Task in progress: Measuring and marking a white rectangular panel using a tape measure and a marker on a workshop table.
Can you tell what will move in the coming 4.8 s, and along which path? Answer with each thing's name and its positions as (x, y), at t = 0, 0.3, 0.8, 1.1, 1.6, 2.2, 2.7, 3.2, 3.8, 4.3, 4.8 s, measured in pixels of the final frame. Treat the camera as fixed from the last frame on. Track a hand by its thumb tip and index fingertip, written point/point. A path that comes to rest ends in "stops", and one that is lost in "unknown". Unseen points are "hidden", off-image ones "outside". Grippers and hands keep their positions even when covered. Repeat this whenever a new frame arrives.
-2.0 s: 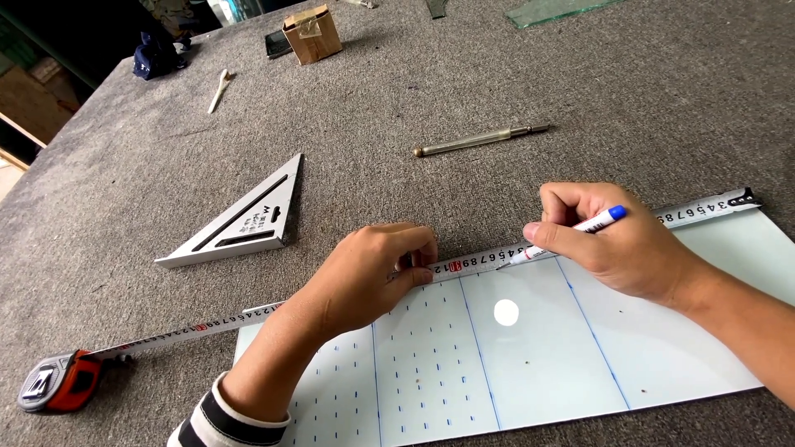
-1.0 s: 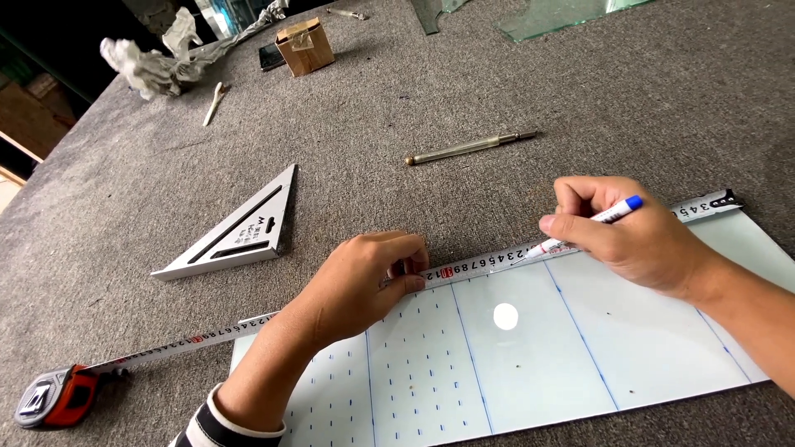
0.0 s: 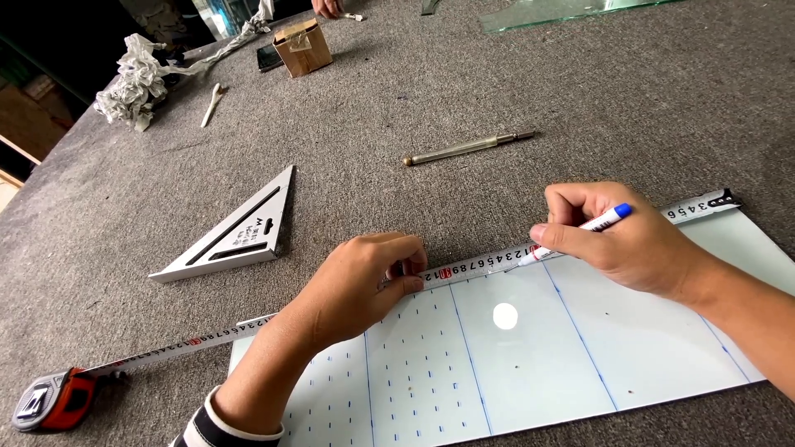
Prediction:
white marker with blue end: (573, 238) (572, 238) (593, 227) (592, 229) (592, 228) (594, 226) (603, 221) (603, 227) (580, 244) (541, 256) (538, 259)
left hand: (419, 284)/(415, 279) (419, 285)/(415, 279) (419, 284)/(415, 279) (418, 284)/(413, 280) (419, 284)/(414, 282) (418, 284)/(414, 280) (414, 287)/(408, 282) (416, 290)/(412, 286) (413, 299)/(405, 294) stops
right hand: (533, 231)/(581, 239) (534, 232)/(583, 238) (552, 221)/(603, 229) (552, 222)/(603, 229) (552, 222)/(602, 230) (553, 221)/(606, 227) (559, 214)/(612, 220) (562, 219)/(614, 225) (541, 244)/(580, 251) (503, 250)/(550, 258) (500, 252)/(546, 260)

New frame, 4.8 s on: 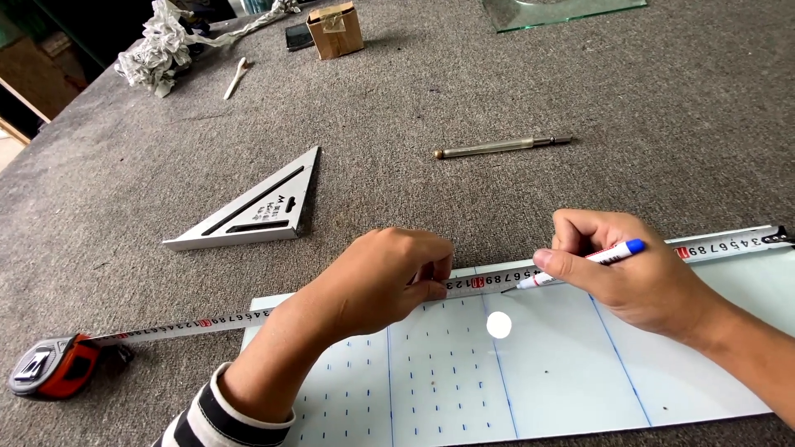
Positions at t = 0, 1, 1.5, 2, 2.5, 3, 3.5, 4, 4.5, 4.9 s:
white marker with blue end: (576, 267) (581, 265) (601, 261) (599, 261) (599, 262) (622, 256) (623, 257) (625, 258) (628, 256) (651, 254)
orange and silver tape measure with extended blade: (477, 282) (484, 282) (489, 281) (491, 280) (492, 280) (494, 281) (496, 282) (503, 281) stops
right hand: (536, 256)/(585, 268) (540, 253)/(591, 266) (558, 249)/(611, 263) (557, 250)/(609, 263) (557, 251)/(611, 263) (578, 243)/(634, 257) (579, 244)/(634, 259) (577, 246)/(632, 259) (582, 242)/(637, 258) (602, 241)/(658, 255)

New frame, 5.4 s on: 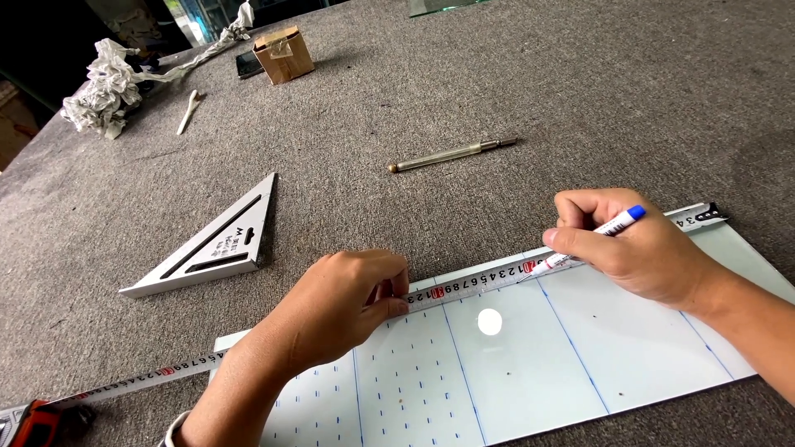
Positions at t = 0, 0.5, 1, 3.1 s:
white marker with blue end: (585, 243) (585, 244) (600, 226) outside
orange and silver tape measure with extended blade: (437, 292) (438, 292) (435, 301) outside
left hand: (401, 307)/(392, 306) (402, 308)/(392, 305) (403, 311)/(392, 306) (37, 68)/(58, 78)
right hand: (546, 234)/(595, 244) (546, 235)/(596, 244) (562, 211)/(597, 232) outside

